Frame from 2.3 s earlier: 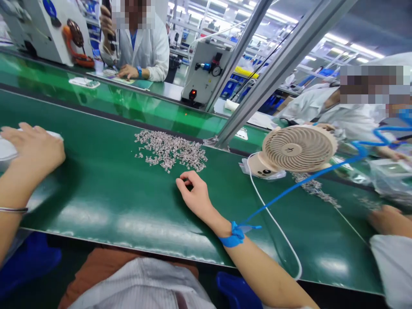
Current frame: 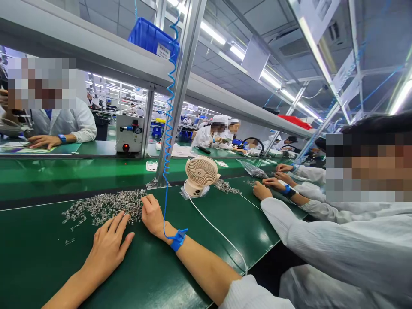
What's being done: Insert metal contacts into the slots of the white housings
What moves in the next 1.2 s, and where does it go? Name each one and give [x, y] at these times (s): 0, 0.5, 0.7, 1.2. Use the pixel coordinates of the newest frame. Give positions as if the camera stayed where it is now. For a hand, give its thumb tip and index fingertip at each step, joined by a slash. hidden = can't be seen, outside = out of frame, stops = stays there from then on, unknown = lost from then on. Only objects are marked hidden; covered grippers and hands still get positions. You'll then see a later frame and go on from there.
left hand: [129, 232]/[129, 216] [122, 229]/[125, 225] [124, 229]/[123, 229] [124, 229]/[122, 235]
right hand: [146, 206]/[138, 207] [124, 231]/[117, 235] stops

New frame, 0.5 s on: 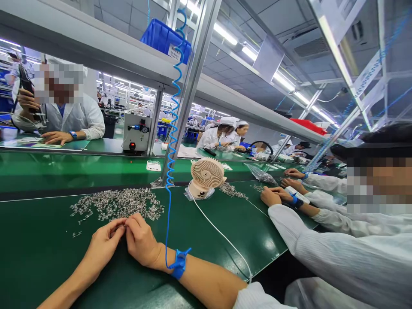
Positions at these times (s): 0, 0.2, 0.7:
left hand: [127, 225]/[129, 221] [128, 225]/[127, 225] [128, 225]/[126, 231]

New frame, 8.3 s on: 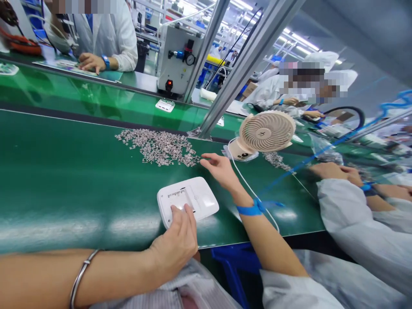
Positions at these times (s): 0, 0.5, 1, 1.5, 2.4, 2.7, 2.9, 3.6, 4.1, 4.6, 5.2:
white plastic housing: [188, 202] [184, 205] [159, 208] [174, 209] [171, 208] [167, 206] [161, 202] [155, 198] [153, 197] stops
left hand: [184, 233]/[188, 209] [195, 252]/[204, 219] [191, 244]/[181, 224] [187, 251]/[202, 219] [186, 243]/[199, 216] [184, 237]/[190, 211] [180, 227]/[180, 204] [179, 221]/[177, 199] [180, 224]/[175, 200] [176, 214]/[175, 196] [177, 216]/[175, 195]
right hand: [201, 161]/[198, 157] [206, 157]/[205, 157] [200, 160]/[199, 161] [198, 157]/[198, 154] [185, 157]/[180, 159] [188, 170]/[183, 169] [183, 183]/[178, 186] [175, 186]/[171, 193] [173, 186]/[171, 192] [179, 190]/[170, 190] [173, 184]/[170, 187]

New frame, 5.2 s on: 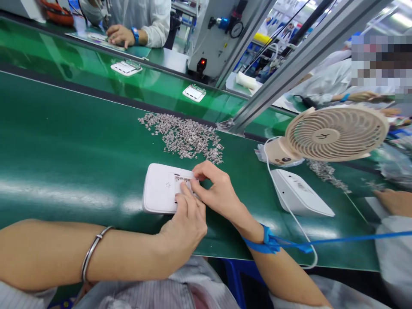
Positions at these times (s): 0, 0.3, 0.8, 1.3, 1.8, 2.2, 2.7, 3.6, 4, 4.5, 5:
white plastic housing: [171, 189] [146, 183] [95, 151] [101, 142] stops
white plastic housing: [301, 194] [301, 194] [301, 192] [209, 205] [206, 194] [208, 193] [196, 210] [173, 191] [173, 190] [171, 192] [123, 167]
left hand: [194, 214]/[195, 190] [173, 188]/[178, 169] [140, 144]/[138, 143] [208, 235]/[199, 209] [212, 222]/[207, 202] [167, 202]/[195, 187] [179, 256]/[204, 230] [192, 216]/[198, 192] [192, 216]/[196, 193] [192, 214]/[195, 193] [157, 170]/[153, 162]
right hand: [194, 178]/[191, 181] [234, 164]/[240, 158] [286, 194]/[306, 196] [219, 208]/[218, 182] [222, 161]/[220, 164] [237, 158]/[237, 160] [227, 166]/[229, 170] [195, 179]/[192, 184] [203, 184]/[192, 185] [197, 184]/[190, 186] [195, 174]/[194, 175]

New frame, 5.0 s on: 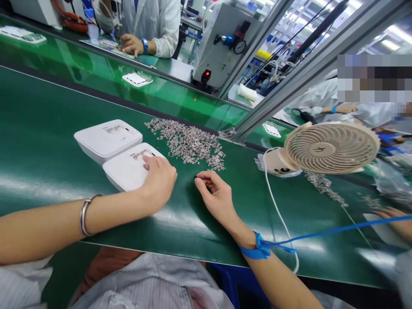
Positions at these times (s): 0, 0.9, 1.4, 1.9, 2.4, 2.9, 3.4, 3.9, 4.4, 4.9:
white plastic housing: [134, 168] [68, 110] stops
white plastic housing: hidden [299, 203] [299, 203] [299, 203] [299, 203] [292, 198] [300, 210] [306, 212] [311, 209] [219, 212]
left hand: [162, 173]/[158, 165] [163, 136]/[158, 135] [169, 142]/[165, 144] [197, 174]/[193, 175] [199, 206]/[189, 202] [191, 188]/[195, 168] [192, 187]/[195, 170] [192, 187]/[195, 171] [193, 187]/[196, 172] [200, 191]/[206, 172]
right hand: [198, 179]/[197, 180] [193, 181]/[192, 183] [195, 178]/[191, 177] [197, 178]/[194, 171] [237, 159]/[235, 159] [274, 189]/[268, 188] [291, 198]/[283, 198] [286, 208]/[279, 204] [289, 204]/[280, 202] [217, 239]/[210, 240]

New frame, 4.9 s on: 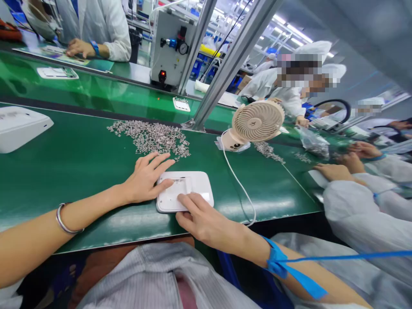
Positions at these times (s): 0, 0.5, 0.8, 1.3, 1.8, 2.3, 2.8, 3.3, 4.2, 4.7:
white plastic housing: [185, 191] [172, 187] [170, 186] [188, 198] [173, 190] [172, 188] [172, 188] [173, 188] [17, 163] [17, 163]
white plastic housing: hidden hidden hidden hidden hidden hidden [260, 175] [260, 175] [172, 198] [161, 206]
left hand: [169, 180]/[173, 162] [164, 174]/[167, 166] [166, 182]/[172, 171] [179, 218]/[181, 214] [186, 214]/[186, 200] [187, 213]/[187, 197] [186, 212]/[187, 197] [187, 213]/[188, 198] [161, 183]/[163, 165] [154, 193]/[159, 170]
right hand: [188, 215]/[184, 218] [177, 175]/[175, 182] [180, 173]/[177, 179] [195, 174]/[195, 176] [195, 186]/[192, 190] [194, 185]/[189, 188] [196, 193]/[187, 189] [196, 183]/[195, 183] [183, 227]/[186, 183] [169, 153]/[168, 153]

